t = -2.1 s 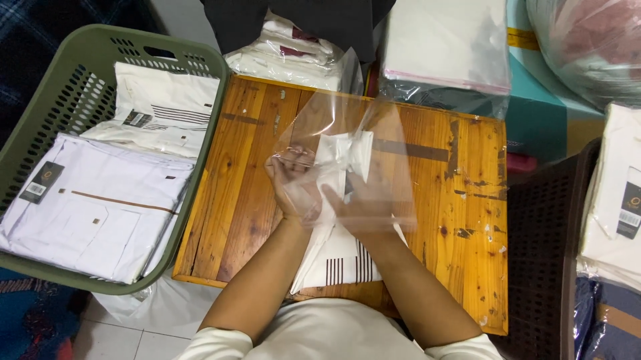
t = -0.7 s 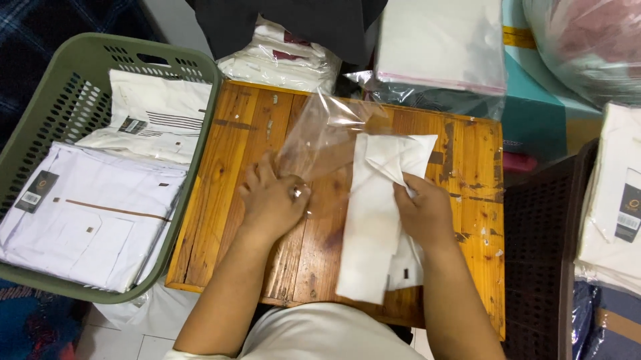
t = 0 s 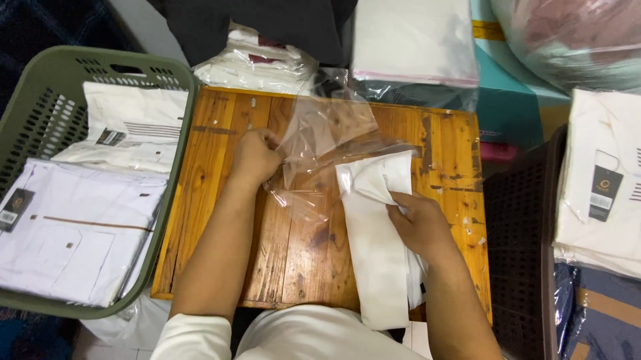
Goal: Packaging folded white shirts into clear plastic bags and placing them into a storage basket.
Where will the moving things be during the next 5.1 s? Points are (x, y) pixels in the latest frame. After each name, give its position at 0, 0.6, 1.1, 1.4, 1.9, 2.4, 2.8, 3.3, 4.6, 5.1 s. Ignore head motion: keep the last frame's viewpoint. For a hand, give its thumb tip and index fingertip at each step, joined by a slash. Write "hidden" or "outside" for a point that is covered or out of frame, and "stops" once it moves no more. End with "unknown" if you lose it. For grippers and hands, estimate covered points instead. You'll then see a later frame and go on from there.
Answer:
folded white shirt with dark stripes: (383, 235) (380, 236) (378, 237) (378, 237) (385, 236) (383, 235) (375, 230) (364, 229) (340, 228) (340, 217)
clear plastic bag: (322, 145) (328, 138) (290, 118) (274, 117) (274, 130) (270, 130) (271, 129) (264, 129) (274, 126) (323, 107)
left hand: (280, 154)/(280, 144) (298, 151)/(298, 138) (241, 137)/(228, 113) (254, 151)/(248, 135) (326, 182)/(300, 161) (310, 167)/(311, 165) (309, 173)/(319, 170) (306, 168)/(318, 160) (325, 153)/(327, 147) (325, 193)/(346, 189)
right hand: (390, 207)/(384, 195) (386, 208)/(382, 197) (385, 207)/(385, 196) (385, 207)/(384, 196) (392, 207)/(387, 196) (394, 207)/(388, 195) (386, 208)/(379, 196) (368, 206)/(364, 194) (330, 198)/(316, 183) (345, 184)/(348, 142)

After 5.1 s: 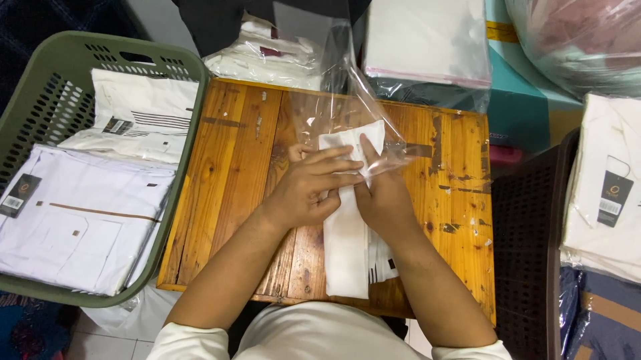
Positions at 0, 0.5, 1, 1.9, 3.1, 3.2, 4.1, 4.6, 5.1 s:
folded white shirt with dark stripes: (352, 212) (341, 214) (336, 214) (337, 217) (334, 212) (336, 213) (332, 225) stops
clear plastic bag: (339, 100) (336, 100) (335, 105) (326, 104) (334, 98) (340, 108) (342, 146) (341, 155) (338, 165)
left hand: (338, 187)/(361, 183) (348, 177)/(357, 176) (328, 178)/(337, 175) (308, 182)/(276, 147) (297, 159)/(295, 153) (299, 160)/(295, 153) (289, 181)/(297, 173) (282, 207)/(291, 177) (276, 200)/(280, 184)
right hand: (356, 179)/(361, 136) (355, 175)/(372, 133) (369, 179)/(385, 151) (386, 150)/(400, 151) (380, 167)/(389, 161) (380, 166)/(386, 157) (383, 195)/(392, 175) (381, 213)/(389, 183) (396, 214)/(395, 194)

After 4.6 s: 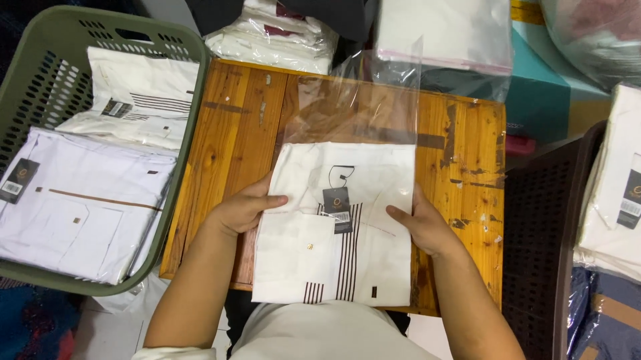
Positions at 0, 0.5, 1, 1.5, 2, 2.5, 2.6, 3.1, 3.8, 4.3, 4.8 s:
folded white shirt with dark stripes: (338, 223) (336, 220) (339, 228) (341, 204) (341, 213) (339, 235) (340, 236) (348, 181) stops
clear plastic bag: (349, 145) (344, 155) (346, 171) (350, 154) (346, 161) (342, 189) (342, 198) (351, 152) (343, 155) stops
left hand: (285, 198)/(295, 167) (279, 191)/(283, 173) (273, 211)/(281, 193) (292, 202)/(287, 179) (268, 209)/(286, 193) (266, 271)/(288, 250) (273, 312)/(297, 262) (300, 205)/(298, 186) (292, 276)/(280, 191) (301, 254)/(288, 189) (296, 255)/(290, 213)
right hand: (388, 207)/(398, 175) (403, 208)/(403, 186) (399, 225)/(394, 209) (395, 213)/(395, 196) (406, 213)/(404, 206) (390, 267)/(389, 245) (390, 295)/(391, 250) (401, 216)/(410, 198) (368, 269)/(404, 204) (368, 245)/(381, 205) (382, 251)/(423, 202)

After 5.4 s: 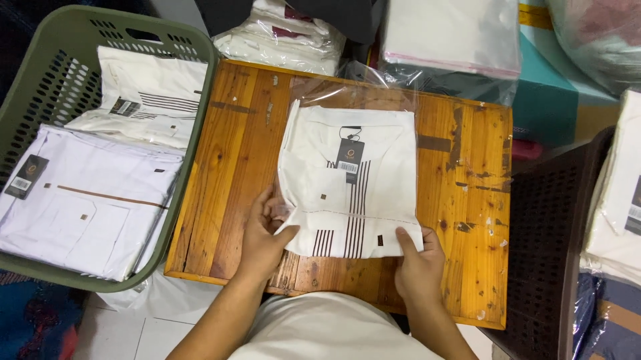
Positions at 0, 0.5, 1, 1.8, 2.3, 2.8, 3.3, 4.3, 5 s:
folded white shirt with dark stripes: (350, 182) (344, 183) (342, 183) (341, 180) (349, 175) (348, 174) (347, 163) (346, 158) (346, 143)
left hand: (296, 226)/(270, 187) (294, 238)/(284, 217) (276, 232)/(265, 221) (290, 218)/(255, 190) (287, 146)/(312, 149) (316, 149)/(344, 149) (304, 178)/(340, 173) (315, 209)/(329, 217) (283, 197)/(337, 201)
right hand: (401, 229)/(407, 227) (391, 250)/(405, 236) (356, 265)/(396, 227) (323, 251)/(326, 212) (334, 244)/(333, 202) (359, 235)/(347, 202) (355, 222)/(351, 179) (325, 206)/(317, 178) (331, 199)/(319, 169)

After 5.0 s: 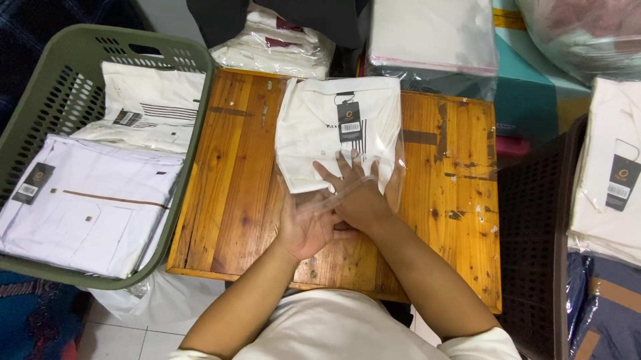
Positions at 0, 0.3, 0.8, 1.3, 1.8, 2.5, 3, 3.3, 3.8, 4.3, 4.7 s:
folded white shirt with dark stripes: (338, 138) (341, 144) (355, 164) (359, 166) (362, 169) (361, 170) (361, 168) (359, 167) (357, 164) (356, 166) (351, 167)
clear plastic bag: (339, 143) (342, 153) (356, 174) (360, 173) (364, 178) (364, 181) (363, 179) (362, 177) (359, 175) (358, 178) (354, 178)
left hand: (280, 189)/(332, 191) (281, 192)/(301, 197) (307, 216)/(303, 217) (318, 203)/(310, 207) (311, 202)/(309, 208) (302, 134)/(295, 143) (304, 127)/(295, 112) (304, 113)/(298, 112) (303, 109)/(277, 106) (292, 112)/(286, 112) (285, 113)/(267, 108)
right hand: (326, 193)/(313, 165) (349, 205)/(352, 169) (378, 218)/(402, 192) (367, 201)/(406, 173) (375, 257)/(418, 222) (358, 258)/(368, 218) (341, 252)/(347, 216) (337, 255)/(339, 215) (336, 255)/(331, 218) (335, 257)/(330, 221) (335, 260)/(330, 224)

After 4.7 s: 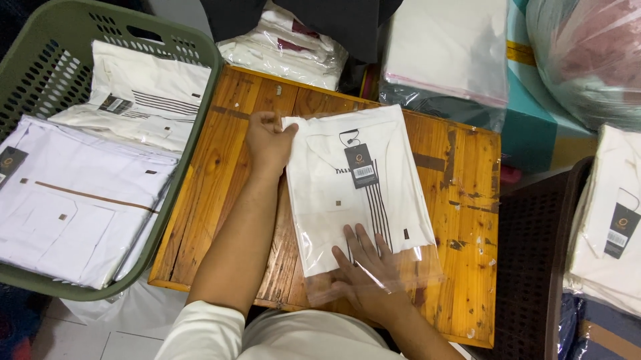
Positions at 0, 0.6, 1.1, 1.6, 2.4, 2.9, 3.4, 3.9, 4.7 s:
left hand: (295, 125)/(276, 118) (348, 163)/(322, 126) (439, 235)/(434, 230) (445, 239)/(446, 238) (358, 187)/(349, 146) (362, 191)/(344, 155) (373, 210)/(355, 162) (359, 197)/(329, 146) (341, 249)/(333, 187)
right hand: (333, 284)/(332, 248) (372, 275)/(395, 237) (381, 261)/(408, 250) (384, 262)/(395, 273) (438, 290)/(433, 270) (427, 224)/(422, 223) (416, 221)/(425, 195) (390, 222)/(417, 192) (376, 250)/(391, 208)

